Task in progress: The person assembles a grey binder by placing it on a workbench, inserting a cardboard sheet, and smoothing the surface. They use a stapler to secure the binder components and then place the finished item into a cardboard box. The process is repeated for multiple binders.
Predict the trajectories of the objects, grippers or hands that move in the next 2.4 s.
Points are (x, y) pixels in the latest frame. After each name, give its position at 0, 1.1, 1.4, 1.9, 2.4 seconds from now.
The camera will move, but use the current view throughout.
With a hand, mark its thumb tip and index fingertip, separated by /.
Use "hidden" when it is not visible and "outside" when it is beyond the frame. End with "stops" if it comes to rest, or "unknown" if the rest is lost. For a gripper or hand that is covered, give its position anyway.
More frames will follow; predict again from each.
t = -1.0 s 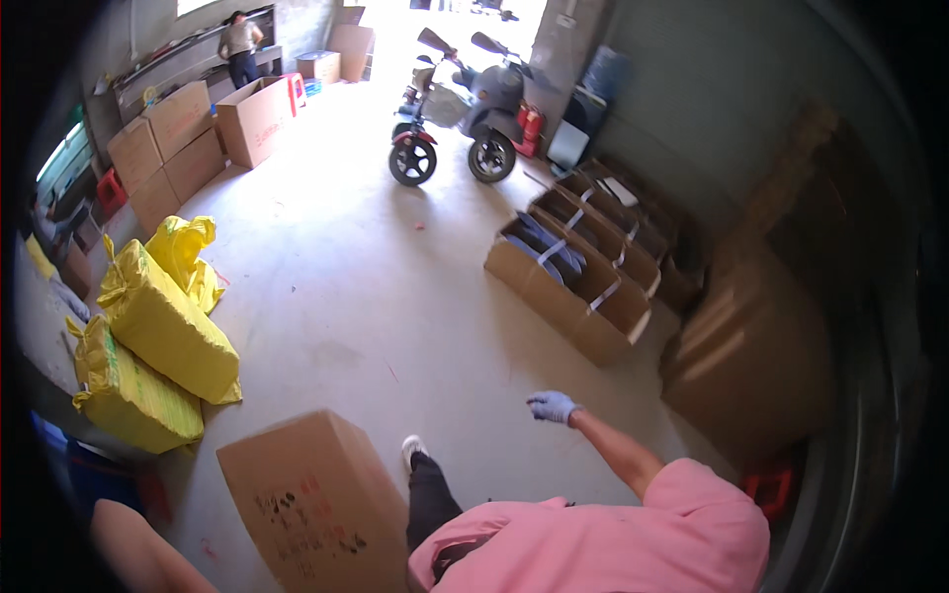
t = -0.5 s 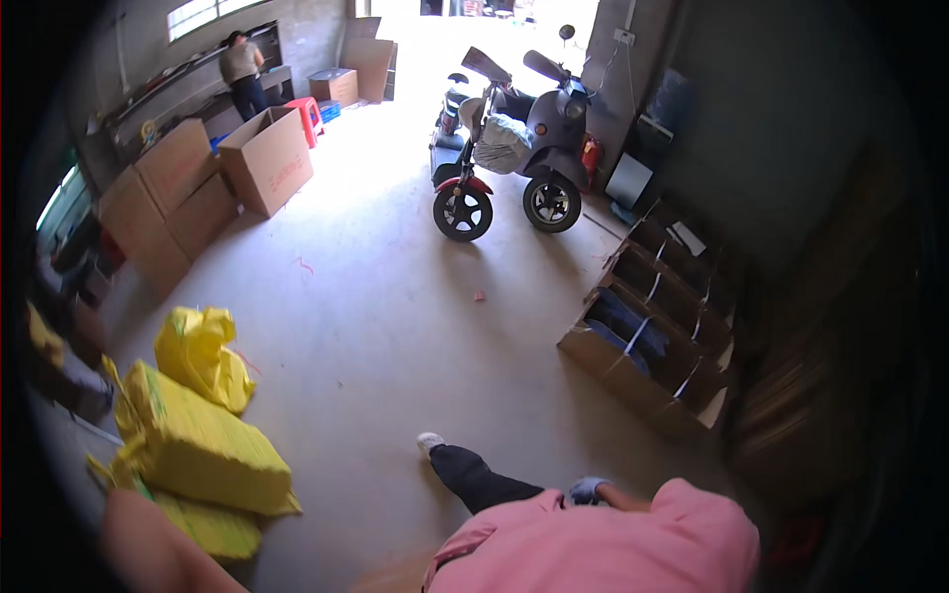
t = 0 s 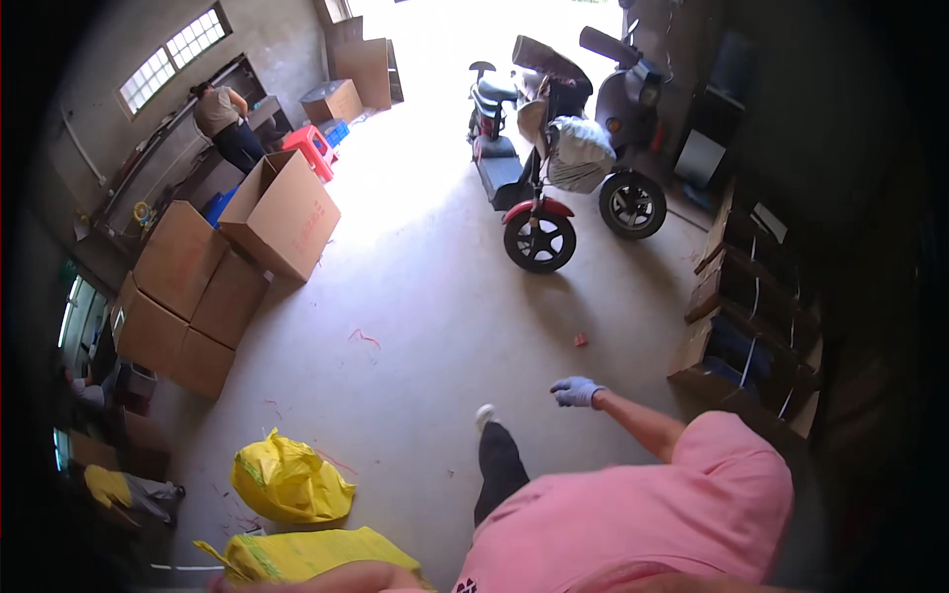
left hand: outside/(190, 570) (366, 131)/(367, 133) (371, 88)/(372, 90) (394, 102)/(393, 105) (426, 72)/(426, 73)
right hand: (561, 397)/(556, 393) (468, 173)/(469, 178) (461, 175)/(462, 181) (453, 105)/(454, 110) (467, 96)/(469, 102)

